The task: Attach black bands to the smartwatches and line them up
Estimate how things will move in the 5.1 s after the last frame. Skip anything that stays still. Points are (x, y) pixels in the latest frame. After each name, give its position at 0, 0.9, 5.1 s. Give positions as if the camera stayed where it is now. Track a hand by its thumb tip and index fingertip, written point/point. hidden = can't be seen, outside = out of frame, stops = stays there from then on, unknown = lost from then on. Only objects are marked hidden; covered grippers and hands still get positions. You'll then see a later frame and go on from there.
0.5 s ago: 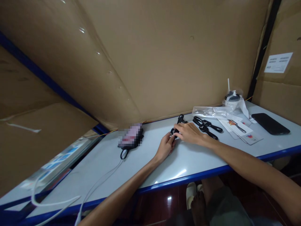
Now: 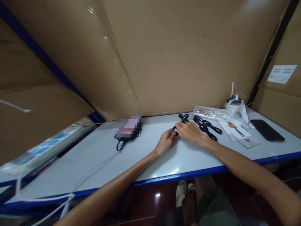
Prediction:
black smartwatch with band: (177, 129) (176, 129) (160, 134)
left hand: (176, 133)/(174, 137) (177, 133)/(173, 136) (186, 128)/(183, 120)
right hand: (174, 130)/(175, 128) (226, 104)/(232, 98) unknown

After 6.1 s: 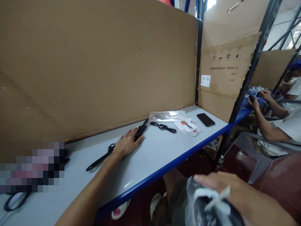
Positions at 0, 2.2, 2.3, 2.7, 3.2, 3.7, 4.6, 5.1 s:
black smartwatch with band: (163, 127) (154, 129) (150, 129) stops
black smartwatch with band: hidden (133, 138) (133, 138) (131, 142) (133, 141) (134, 135) (135, 141) (118, 145)
black smartwatch with band: (106, 154) (118, 144) (116, 142) (126, 135) (130, 133) (112, 142) (112, 139) (107, 140)
black smartwatch with band: (141, 130) (135, 131) (135, 131) (135, 130) (135, 130) (118, 137) (120, 135) (113, 136)
left hand: (142, 136)/(138, 129) (115, 149)/(115, 140) (115, 147)/(113, 139) (130, 130)/(128, 123) (133, 129)/(135, 127) (116, 140)/(118, 138) (140, 136)/(135, 134) (126, 142)/(126, 136)

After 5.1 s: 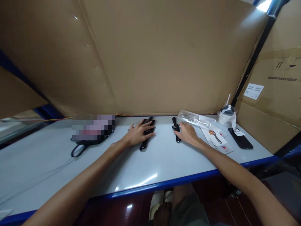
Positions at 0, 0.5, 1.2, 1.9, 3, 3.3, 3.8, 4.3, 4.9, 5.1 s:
black smartwatch with band: (176, 129) (173, 129) (173, 131) (169, 129) (169, 130) (167, 130) stops
black smartwatch with band: (141, 126) (131, 134) stops
black smartwatch with band: (147, 124) (139, 130) stops
left hand: (154, 133)/(155, 127) (171, 131)/(167, 129) (172, 135)/(169, 134) (165, 135)/(167, 134) (165, 133)/(165, 133) (164, 131)/(164, 134) stops
right hand: (175, 131)/(178, 127) (182, 125)/(180, 123) (175, 130)/(175, 131) (171, 130)/(173, 135) (169, 131)/(170, 131) (171, 130)/(169, 127) (169, 130)/(166, 127) (170, 131)/(166, 131) (171, 131)/(166, 130) (171, 131)/(165, 129)

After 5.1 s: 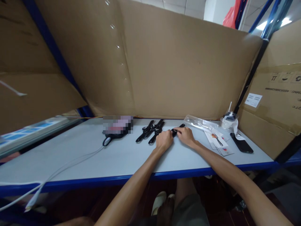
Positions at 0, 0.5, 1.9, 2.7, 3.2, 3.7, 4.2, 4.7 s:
black smartwatch with band: (174, 132) (174, 131) (175, 132) (175, 132) (173, 129) (173, 128) (168, 126) (171, 128)
left hand: (171, 132)/(170, 136) (172, 133)/(171, 136) (172, 133)/(170, 135) (172, 134)/(171, 135) (169, 129)/(171, 135) (171, 128)/(171, 135) (165, 128)/(168, 133) (169, 130)/(169, 134)
right hand: (178, 132)/(173, 130) (179, 132)/(174, 131) (180, 129)/(175, 127) (177, 132)/(177, 133) (176, 130)/(176, 132) (176, 129)/(177, 131) (178, 131)/(179, 133) (179, 135)/(180, 137)

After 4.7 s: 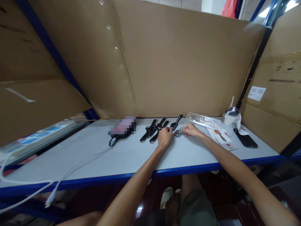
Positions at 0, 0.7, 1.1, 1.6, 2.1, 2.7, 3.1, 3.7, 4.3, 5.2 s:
black smartwatch with band: (159, 131) (159, 131) (159, 131) (159, 131) (159, 131) (159, 131) (159, 131) (159, 131) (161, 128) (171, 118)
left hand: (171, 128)/(172, 132) (176, 127)/(176, 135) (175, 128)/(176, 133) (170, 131)/(170, 130) (173, 133)/(172, 132) (172, 132)/(173, 131) (173, 135)/(178, 133) (179, 135)/(180, 133) (162, 132)/(156, 130) (171, 121)/(170, 127)
right hand: (182, 132)/(182, 134) (179, 126)/(180, 125) (194, 112)/(195, 113) (185, 131)/(186, 131) (188, 129)/(185, 128) (191, 128)/(186, 128) (189, 133)/(184, 130) (187, 136)/(183, 131) (188, 127)/(186, 129) (184, 120)/(184, 127)

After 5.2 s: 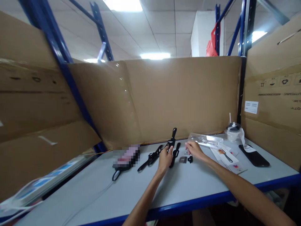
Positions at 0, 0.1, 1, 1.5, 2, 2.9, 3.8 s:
black smartwatch with band: (171, 143) (175, 142) (178, 148) (177, 148) (178, 148) (179, 149) (176, 150)
left hand: (173, 145)/(171, 151) (175, 146)/(175, 150) (177, 153)/(177, 154) (177, 151)/(177, 153) (178, 151)/(177, 153) (178, 153)/(177, 154) (176, 152)/(175, 154)
right hand: (185, 142)/(186, 148) (181, 142)/(182, 150) (178, 149)/(180, 152) (180, 148)/(178, 149) (181, 148)/(179, 148) (180, 149)/(181, 147) (181, 149)/(179, 150)

